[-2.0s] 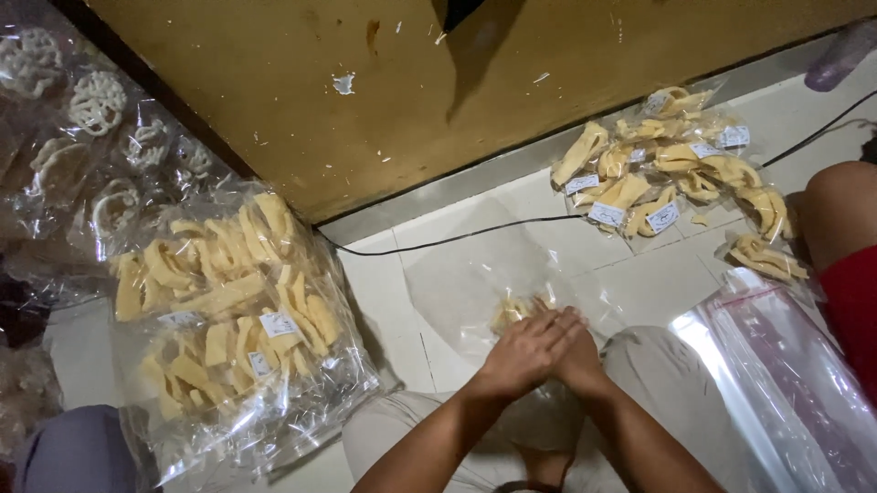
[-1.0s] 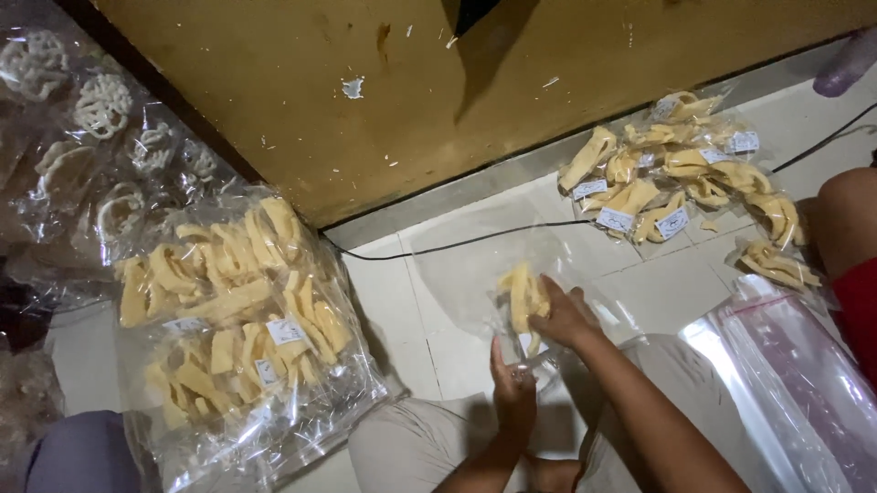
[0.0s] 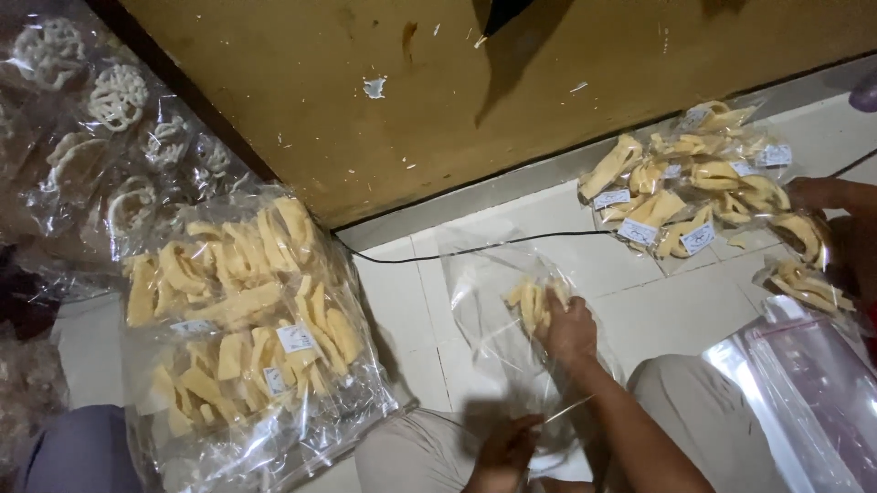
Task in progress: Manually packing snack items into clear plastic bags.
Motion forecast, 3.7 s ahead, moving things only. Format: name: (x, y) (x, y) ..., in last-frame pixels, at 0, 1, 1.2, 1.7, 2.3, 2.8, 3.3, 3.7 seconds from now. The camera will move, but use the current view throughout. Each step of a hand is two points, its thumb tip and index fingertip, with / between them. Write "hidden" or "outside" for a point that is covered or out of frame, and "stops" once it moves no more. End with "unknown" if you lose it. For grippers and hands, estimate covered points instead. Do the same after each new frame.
small packet of curled yellow crackers: (537, 304) (523, 319) (518, 320) (515, 314) (524, 296) (532, 297) (536, 303) (541, 307)
left hand: (534, 440)/(539, 423) (601, 412)/(589, 374) (604, 382)/(602, 383) (625, 385)/(627, 387) (550, 408)/(567, 411) (558, 438)/(558, 434) (499, 459)/(501, 438) (151, 357)/(149, 333)
right hand: (540, 330)/(546, 291) (537, 340)/(539, 315) (536, 336)/(541, 308) (533, 349)/(525, 299) (540, 329)/(541, 275) (550, 323)/(548, 274) (550, 336)/(551, 291) (558, 343)/(554, 296)

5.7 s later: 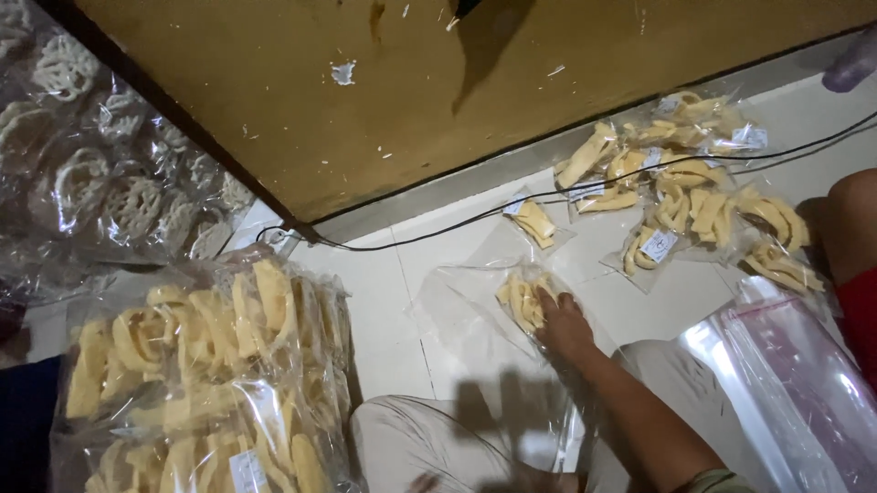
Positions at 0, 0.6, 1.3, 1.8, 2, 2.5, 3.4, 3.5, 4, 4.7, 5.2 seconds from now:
large clear plastic bag: (504, 349) (503, 351) (501, 356) (502, 338) (500, 338) (521, 337) (499, 356) (502, 358) (511, 365) stops
small packet of curled yellow crackers: (526, 300) (530, 295) (523, 307) (513, 306) (513, 305) (515, 291) (513, 298) (508, 306) (516, 304) (530, 290) (531, 290)
right hand: (541, 334)/(541, 289) (542, 322)/(546, 277) (532, 326)/(533, 294) (534, 330)/(526, 297) (529, 305)/(536, 299) (534, 309)/(532, 274) (533, 325)/(529, 286) (526, 335)/(524, 298) (534, 318)/(535, 309) (523, 326)/(512, 298) (529, 338)/(516, 310)

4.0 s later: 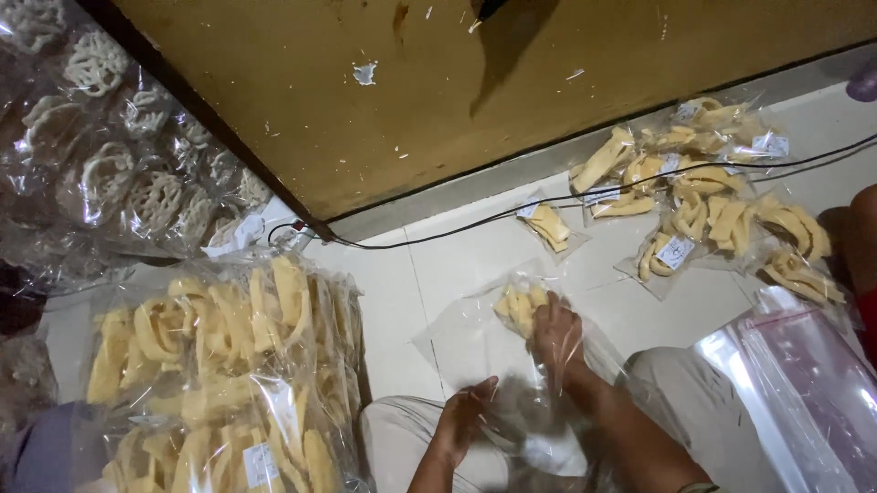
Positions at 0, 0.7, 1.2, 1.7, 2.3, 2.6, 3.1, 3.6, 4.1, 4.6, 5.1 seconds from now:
large clear plastic bag: (518, 370) (516, 370) (515, 369) (515, 359) (512, 355) (505, 355) (506, 352) (513, 352) (511, 354) stops
small packet of curled yellow crackers: (523, 308) (537, 294) (539, 294) (527, 291) (526, 282) stops
small packet of straight yellow crackers: (547, 225) (547, 225) (547, 225) (547, 225) (547, 225) (547, 225) (547, 225) (547, 225) (555, 236) (565, 317) (534, 379)
left hand: (476, 395)/(494, 384) (498, 397)/(507, 392) (465, 386)/(485, 380) (455, 375)/(466, 378) (444, 357)/(441, 346) (452, 369)/(447, 357) (453, 368)/(447, 357) (444, 372)/(443, 360) (439, 371)/(431, 358) (493, 367)/(487, 338) (533, 384)/(507, 334)
right hand: (541, 322)/(542, 313) (530, 330)/(519, 302) (536, 342)/(523, 314) (561, 366)/(532, 337) (525, 347)/(516, 320) (507, 323)/(503, 299) (599, 426)/(580, 407) (581, 282)/(574, 263) (569, 271)/(573, 265) (601, 403)/(583, 379) (571, 482)/(560, 469)

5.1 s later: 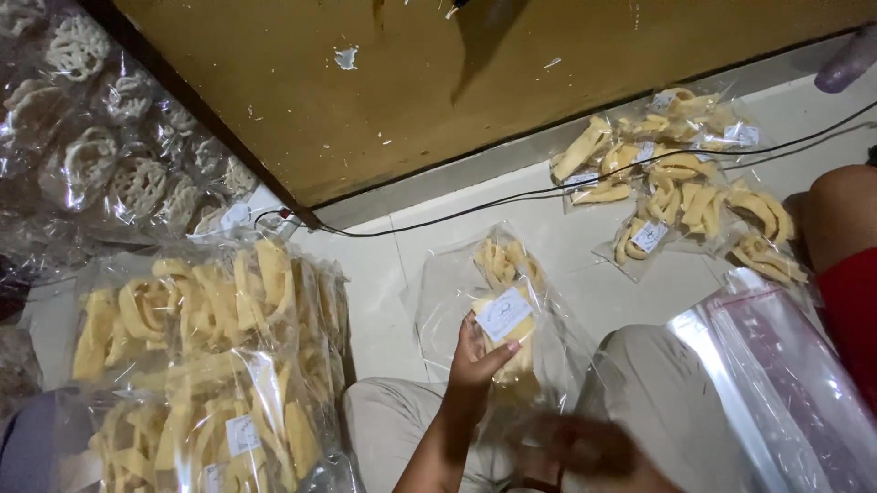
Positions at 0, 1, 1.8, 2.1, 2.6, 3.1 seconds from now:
small packet of straight yellow crackers: (510, 338) (523, 384) (543, 384) (522, 364) (518, 365) (534, 423)
left hand: (511, 349)/(489, 307) (514, 350)/(517, 334) (556, 369)/(553, 347) (482, 358)/(453, 301) (480, 354)/(488, 338) (504, 392)/(512, 387)
right hand: (545, 437)/(536, 427) (555, 341)/(537, 327) (563, 371)/(543, 353) (603, 345)/(581, 330) (608, 343)/(584, 334) (604, 403)/(567, 384)

